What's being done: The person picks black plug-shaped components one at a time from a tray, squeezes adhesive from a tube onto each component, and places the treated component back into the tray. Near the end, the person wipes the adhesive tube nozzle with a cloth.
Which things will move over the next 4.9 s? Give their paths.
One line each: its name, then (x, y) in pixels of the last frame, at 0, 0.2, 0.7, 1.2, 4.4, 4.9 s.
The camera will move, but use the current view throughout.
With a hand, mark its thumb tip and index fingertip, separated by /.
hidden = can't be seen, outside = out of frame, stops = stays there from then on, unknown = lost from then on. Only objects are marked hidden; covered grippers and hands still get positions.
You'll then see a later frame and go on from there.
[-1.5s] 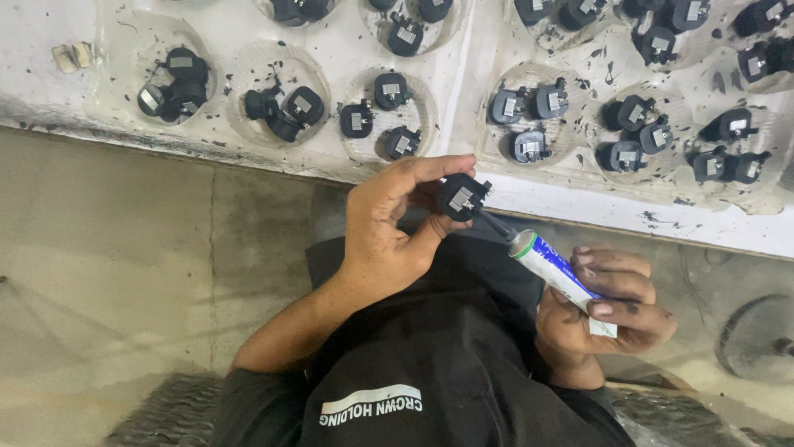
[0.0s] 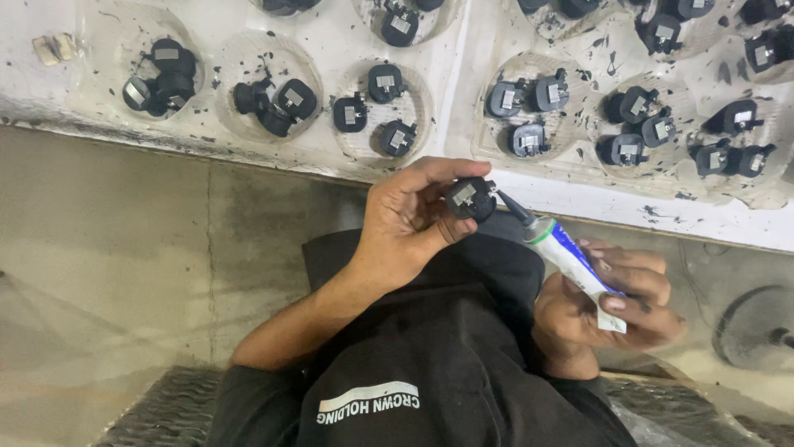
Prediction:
white and blue adhesive tube: (569, 261) (567, 266) (559, 259) (568, 256) (574, 225) (584, 204)
left hand: (473, 223)/(478, 169) (477, 228)/(485, 180) stops
right hand: (576, 270)/(626, 300) (578, 276)/(623, 304) (574, 256)/(617, 296) (584, 256)/(634, 281) (586, 239)/(626, 249) (603, 220)/(630, 212)

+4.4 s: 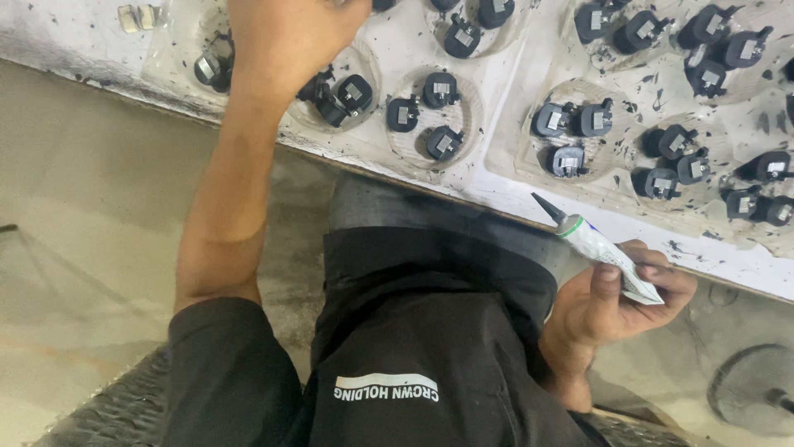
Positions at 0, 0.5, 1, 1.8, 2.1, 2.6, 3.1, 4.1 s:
white and blue adhesive tube: (600, 250) (612, 231) (620, 228) (592, 291) (579, 286) (580, 285) (583, 284) (593, 279)
black plug-shaped component: hidden (467, 134) (497, 174) (507, 199) (510, 201) (510, 202) (512, 198) (520, 215)
right hand: (612, 263)/(650, 278) (630, 247)/(656, 244) (624, 243)/(654, 241) (599, 310)/(641, 330) (588, 293)/(628, 328) (610, 290)/(640, 319) (592, 277)/(637, 321) (605, 277)/(649, 319)

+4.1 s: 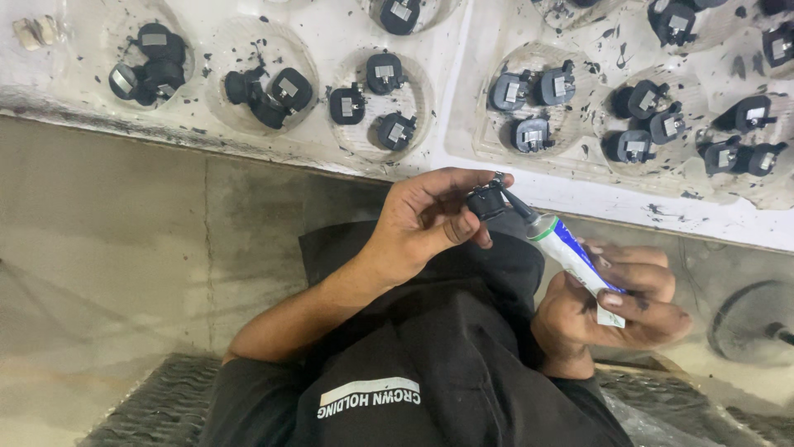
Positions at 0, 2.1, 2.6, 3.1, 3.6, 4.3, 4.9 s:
white and blue adhesive tube: (569, 258) (577, 241) (588, 242) (544, 263) (534, 265) (539, 268) (555, 267)
black plug-shaped component: hidden hidden (426, 176) (437, 187) (443, 193) (446, 192) (474, 214)
left hand: (472, 218)/(493, 175) outside (440, 208)/(425, 141) (442, 203)/(442, 154) (445, 211)/(448, 159) (449, 213)/(452, 158) (464, 238)/(477, 189)
right hand: (580, 255)/(629, 294) (589, 253)/(630, 267) (598, 255)/(637, 253) (552, 283)/(603, 292) (556, 271)/(599, 299) (555, 282)/(597, 301) (577, 276)/(622, 305)

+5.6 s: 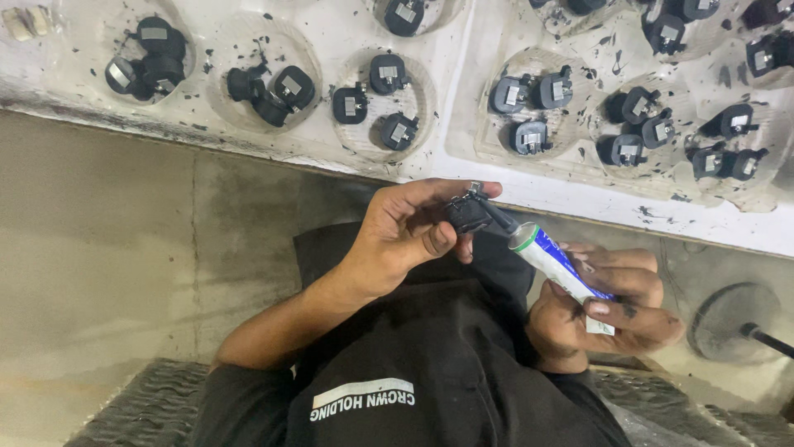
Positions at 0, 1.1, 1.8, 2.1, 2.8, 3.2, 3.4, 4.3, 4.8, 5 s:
white and blue adhesive tube: (552, 263) (579, 251) (548, 242) (567, 248) (529, 263) (520, 266) (509, 264) (516, 267) (532, 263) (530, 262)
black plug-shaped component: (244, 82) (244, 82) (249, 82) (242, 80) (413, 203) (413, 200) (417, 201) (418, 199) (443, 215) (443, 217)
right hand: (564, 263)/(615, 300) (586, 260)/(644, 285) (553, 255)/(607, 270) (577, 260)/(623, 271) (539, 271)/(591, 285) (526, 284)/(575, 293) (521, 296)/(569, 294) (526, 278)/(571, 295) (550, 262)/(597, 293) (543, 256)/(593, 294)

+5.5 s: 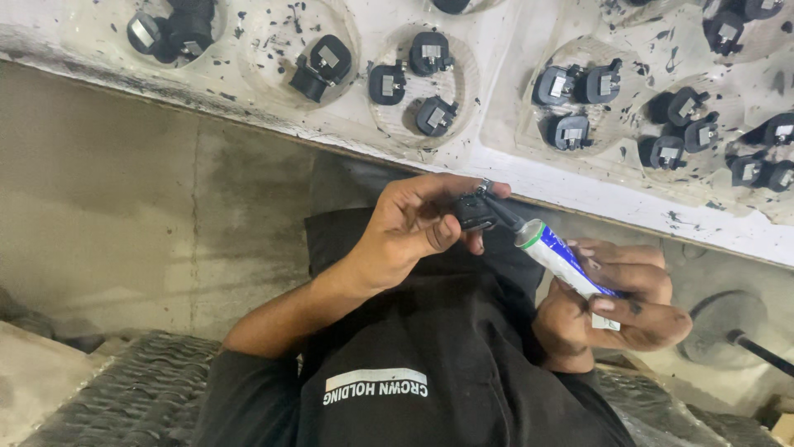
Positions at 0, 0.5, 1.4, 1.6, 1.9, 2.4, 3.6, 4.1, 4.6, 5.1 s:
white and blue adhesive tube: (560, 261) (599, 254) (591, 245) (586, 245) (608, 244) (606, 253) (535, 262) (535, 265) (560, 272) (553, 262)
black plug-shaped component: (475, 209) (336, 71) (275, 27) stops
black plug-shaped component: (308, 82) (308, 82) (308, 82) (304, 84) (292, 90) (371, 171) (448, 194) (447, 193) (463, 205) (473, 213)
left hand: (451, 223)/(479, 189) (342, 105)/(318, 51) (293, 85)/(264, 48) (314, 90)/(284, 55) (301, 101)/(252, 50) (385, 196)/(366, 147) (449, 214)/(453, 161) (451, 215)/(453, 161) (466, 230)/(468, 174) (462, 238)/(479, 188)
right hand: (580, 252)/(626, 295) (603, 265)/(661, 294) (593, 252)/(650, 280) (591, 255)/(647, 281) (616, 259)/(662, 282) (606, 273)/(657, 281) (552, 271)/(592, 294) (549, 272)/(590, 296) (573, 283)/(621, 307) (570, 251)/(611, 300)

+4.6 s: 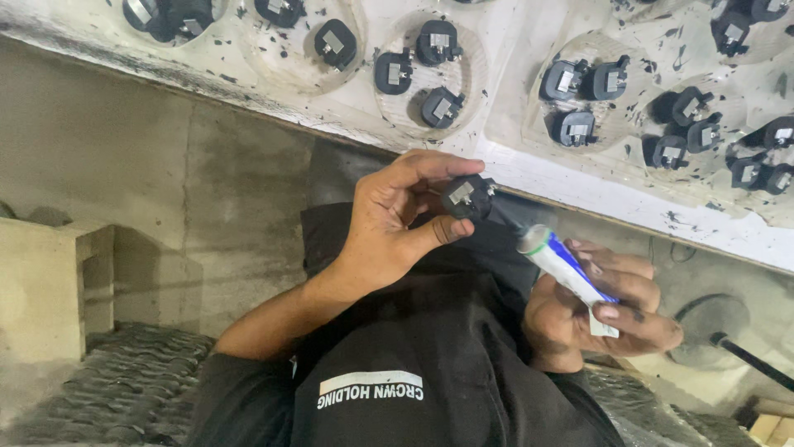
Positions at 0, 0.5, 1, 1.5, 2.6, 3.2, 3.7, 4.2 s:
white and blue adhesive tube: (562, 268) (554, 259) (546, 256) (581, 258) (576, 259) (572, 255) (612, 243) (550, 279)
black plug-shaped component: (468, 197) (477, 207) (469, 204) (282, 27) (292, 57) hidden hidden (295, 60)
black plug-shaped component: (335, 43) (335, 43) (335, 43) (335, 43) (335, 43) (341, 48) (334, 110) (417, 170)
left hand: (468, 223)/(473, 167) (464, 232)/(483, 182) (454, 221)/(477, 177) (298, 63)/(269, 2) (309, 77)/(257, 53) (328, 55)/(351, 26) (334, 117)/(314, 55) (438, 203)/(418, 141)
right hand: (575, 279)/(622, 305) (571, 248)/(612, 297) (567, 248)/(609, 293) (588, 265)/(633, 297) (584, 274)/(631, 298) (581, 267)/(627, 288) (626, 262)/(663, 266) (554, 313)/(601, 311)

